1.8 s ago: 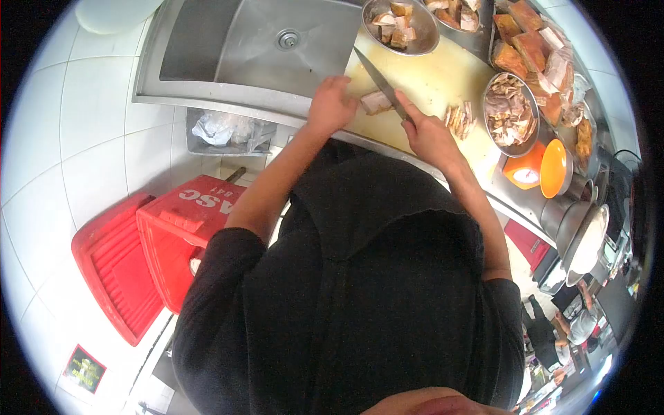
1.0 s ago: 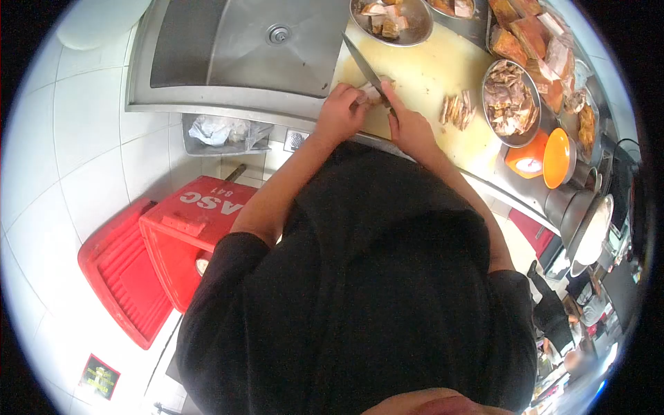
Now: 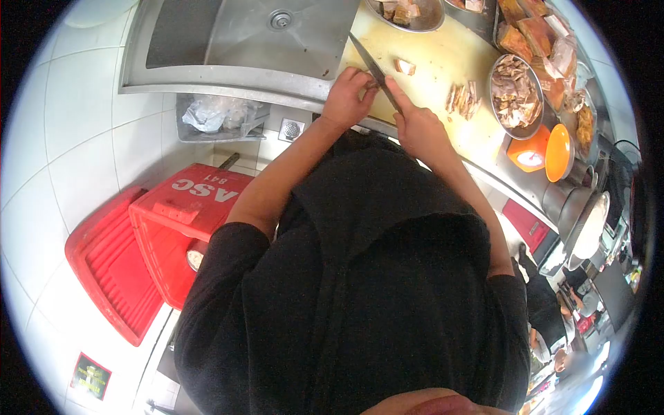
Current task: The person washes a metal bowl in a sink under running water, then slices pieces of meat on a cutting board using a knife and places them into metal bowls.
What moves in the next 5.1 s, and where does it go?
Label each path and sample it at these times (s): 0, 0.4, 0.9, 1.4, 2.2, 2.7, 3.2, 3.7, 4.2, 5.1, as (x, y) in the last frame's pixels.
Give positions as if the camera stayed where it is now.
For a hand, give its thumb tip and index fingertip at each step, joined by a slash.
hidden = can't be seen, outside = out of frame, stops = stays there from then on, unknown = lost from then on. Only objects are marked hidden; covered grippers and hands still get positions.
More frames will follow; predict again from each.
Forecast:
large kitchen knife: (379, 77) (376, 74) (380, 73) (431, 101) (414, 105) (461, 35) (447, 93) (451, 87) (448, 87) (440, 87)
pale pork belly piece: (365, 89) (365, 88) (369, 80) (381, 80) (401, 79) (404, 4) hidden hidden hidden hidden
small brown-skinned pork piece: hidden hidden hidden hidden outside outside outside outside outside (382, 74)
left hand: (373, 88)/(372, 82) (373, 90)/(371, 81) (371, 85)/(369, 77) (372, 85)/(370, 70) (389, 79)/(398, 55) (391, 4)/outside outside outside outside (376, 65)/(381, 40)
right hand: (399, 118)/(391, 78) (401, 115)/(388, 74) (399, 105)/(389, 68) (433, 142)/(448, 109) (413, 143)/(426, 108) (458, 85)/(476, 49) (439, 132)/(459, 105) (444, 129)/(465, 103) (442, 129)/(462, 100) (436, 130)/(453, 103)

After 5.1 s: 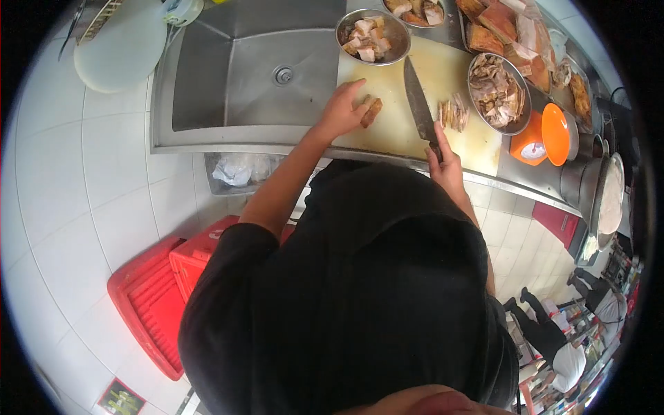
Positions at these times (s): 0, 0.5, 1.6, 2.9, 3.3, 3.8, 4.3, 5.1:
large kitchen knife: (421, 109) (360, 93) (368, 105) (413, 114) (426, 49) (433, 112) (434, 110) (421, 112)
small brown-skinned pork piece: (370, 111) (366, 115) (369, 117) (383, 79) (378, 35) hidden hidden hidden
golden-skinned fatty pork piece: outside outside outside outside outside outside outside (367, 109)
left hand: (364, 104)/(362, 81) (364, 121)/(360, 111) (366, 120)/(366, 112) (377, 91)/(376, 71) (369, 39)/(369, 21) outside outside (362, 114)/(368, 103)
right hand: (428, 150)/(435, 120) (384, 129)/(377, 101) (391, 135)/(379, 105) (428, 155)/(428, 118) (446, 96)/(442, 57) (438, 150)/(447, 123) (437, 147)/(447, 122) (433, 147)/(440, 119)

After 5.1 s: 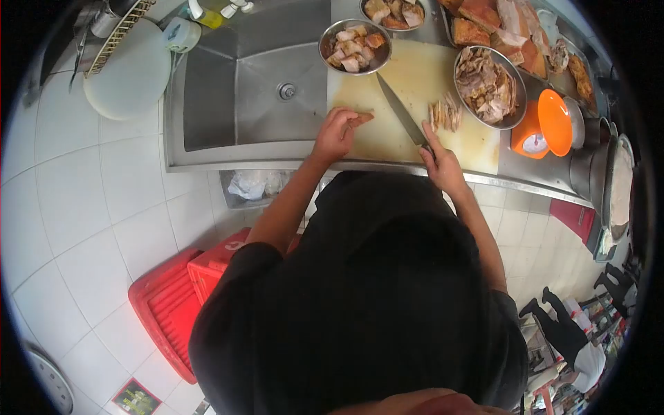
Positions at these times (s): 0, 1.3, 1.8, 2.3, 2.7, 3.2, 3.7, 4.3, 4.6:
large kitchen knife: (407, 117) (381, 123) (389, 129) (400, 127) (388, 129) (379, 126) (378, 125) stops
golden-skinned fatty pork piece: (359, 119) (348, 129) (347, 130) (347, 133) (364, 135) (372, 133) stops
left hand: (350, 125)/(355, 115) (335, 136)/(343, 126) (340, 137)/(335, 121) (338, 134)/(334, 122) (359, 140)/(349, 132) (371, 136)/(362, 128) (368, 140)/(362, 128) (375, 141)/(369, 124) (376, 141)/(371, 126)
right hand: (423, 150)/(426, 121) (403, 156)/(396, 129) (412, 163)/(407, 134) (420, 160)/(416, 133) (408, 159)/(404, 131) (405, 163)/(395, 137) (404, 164)/(393, 138) (407, 157)/(397, 129) (405, 155)/(392, 130)

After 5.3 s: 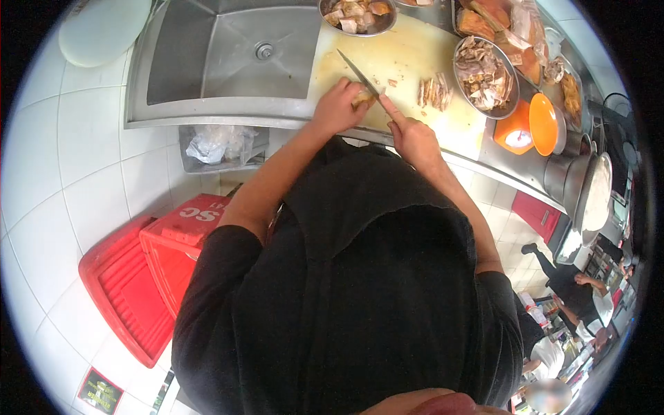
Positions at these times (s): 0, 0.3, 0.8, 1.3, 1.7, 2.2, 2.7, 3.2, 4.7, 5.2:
large kitchen knife: (369, 87) (372, 87) (377, 81) (369, 84) (383, 79) (388, 83) (398, 91) (395, 90) (360, 94) (357, 86)
right hand: (391, 126)/(384, 95) (394, 127)/(385, 96) (392, 120)/(387, 88) (387, 119)/(380, 87) (400, 119)/(396, 88) (405, 126)/(404, 94) (413, 130)/(412, 100) (412, 131)/(408, 100) (384, 139)/(377, 104) (378, 125)/(372, 94)

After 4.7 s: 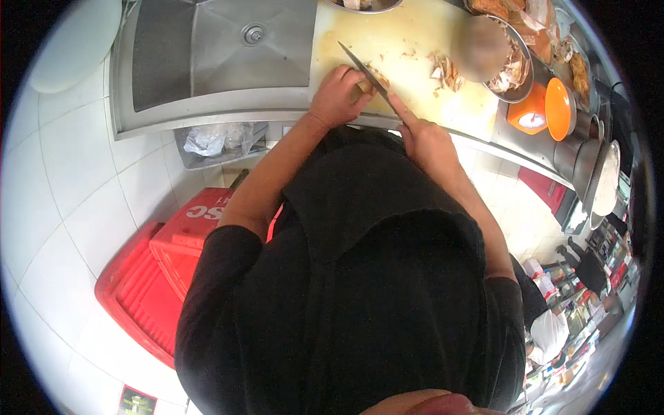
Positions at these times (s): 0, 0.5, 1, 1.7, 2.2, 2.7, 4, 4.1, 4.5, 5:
large kitchen knife: (373, 82) (366, 71) (429, 81) (422, 127) (432, 120) (388, 99) (430, 82) (435, 82) (436, 83) (432, 75)
golden-skinned fatty pork piece: (361, 90) (364, 82) (365, 84) (366, 88) (365, 85) (367, 59) hidden hidden hidden hidden
dark brown pork piece: hidden hidden hidden outside outside outside outside outside outside (352, 53)
left hand: (369, 95)/(365, 77) (368, 92)/(363, 75) (375, 90)/(376, 62) (381, 60)/(392, 52) (362, 87)/(382, 68) (365, 69)/(369, 41) outside outside outside (359, 64)/(354, 42)
right hand: (402, 130)/(393, 94) (392, 112)/(384, 80) (434, 123)/(446, 91) (442, 164)/(440, 131) (445, 158)/(449, 131) (403, 136)/(406, 105) (441, 119)/(441, 87) (448, 119)/(443, 86) (450, 116)/(446, 84) (446, 115)/(450, 83)

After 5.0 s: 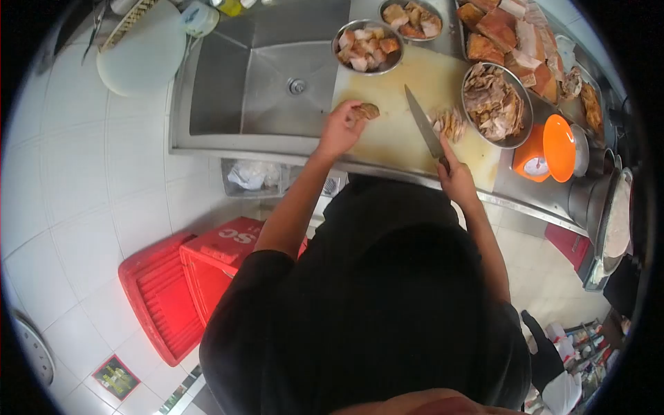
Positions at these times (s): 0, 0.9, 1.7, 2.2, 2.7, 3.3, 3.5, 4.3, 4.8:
large kitchen knife: (426, 129) (388, 123) (405, 133) (405, 131) (404, 131) (394, 122) (392, 121) (389, 117) (418, 121)
dark brown pork piece: (364, 111) (362, 127) (380, 124) (382, 119) (381, 122) stops
left hand: (363, 121)/(360, 102) (353, 143)/(349, 124) (371, 137)/(366, 121) (374, 132)/(369, 118) (378, 131)/(372, 118) (380, 135)/(381, 125) stops
right hand: (440, 166)/(443, 135) (404, 155)/(401, 125) (413, 167)/(420, 139) (416, 165)/(421, 136) (425, 165)/(418, 136) (415, 156)/(406, 125) (414, 147)/(400, 118) (409, 150)/(399, 118) (433, 158)/(430, 128)

